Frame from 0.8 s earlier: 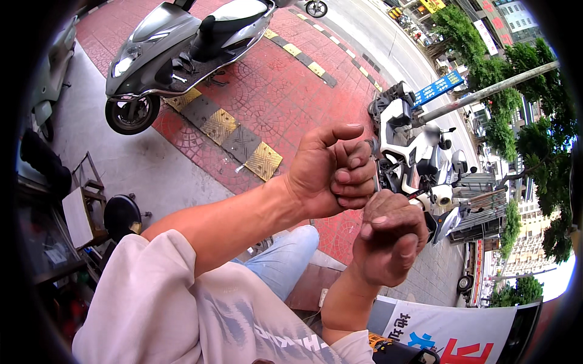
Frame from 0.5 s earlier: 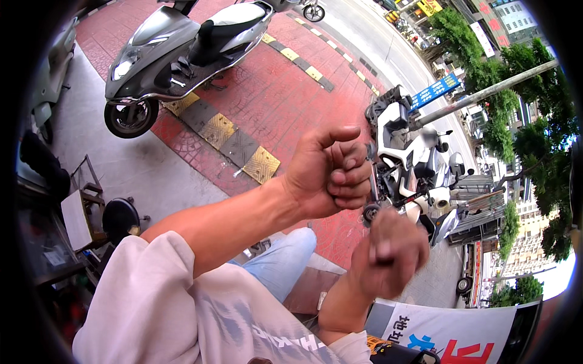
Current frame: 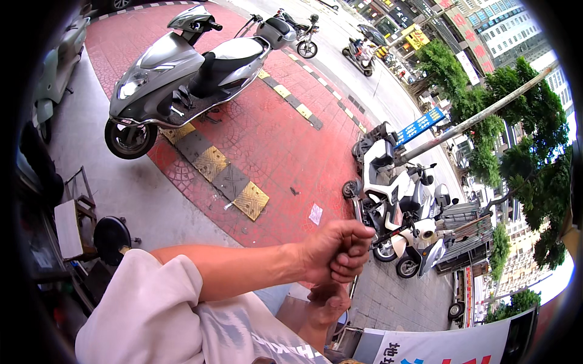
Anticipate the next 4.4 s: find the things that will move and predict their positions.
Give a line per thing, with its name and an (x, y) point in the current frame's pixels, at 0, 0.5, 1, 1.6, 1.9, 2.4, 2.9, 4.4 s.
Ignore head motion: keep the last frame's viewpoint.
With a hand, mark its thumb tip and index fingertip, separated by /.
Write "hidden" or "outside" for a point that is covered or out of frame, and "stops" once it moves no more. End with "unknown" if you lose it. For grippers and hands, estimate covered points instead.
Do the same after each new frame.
left hand: (370, 231)/(348, 251) (382, 247)/(354, 264) (370, 215)/(357, 231) (362, 237)/(365, 243) (357, 241)/(361, 247) (350, 255)/(352, 262) (353, 262)/(352, 270) (244, 118)/(247, 126)
right hand: (341, 301)/(321, 288) (356, 313)/(335, 290) (398, 305)/(409, 243) (450, 267)/(458, 240) (411, 262)/(419, 258) (428, 287)/(409, 293) (361, 303)/(348, 306) (287, 133)/(275, 142)

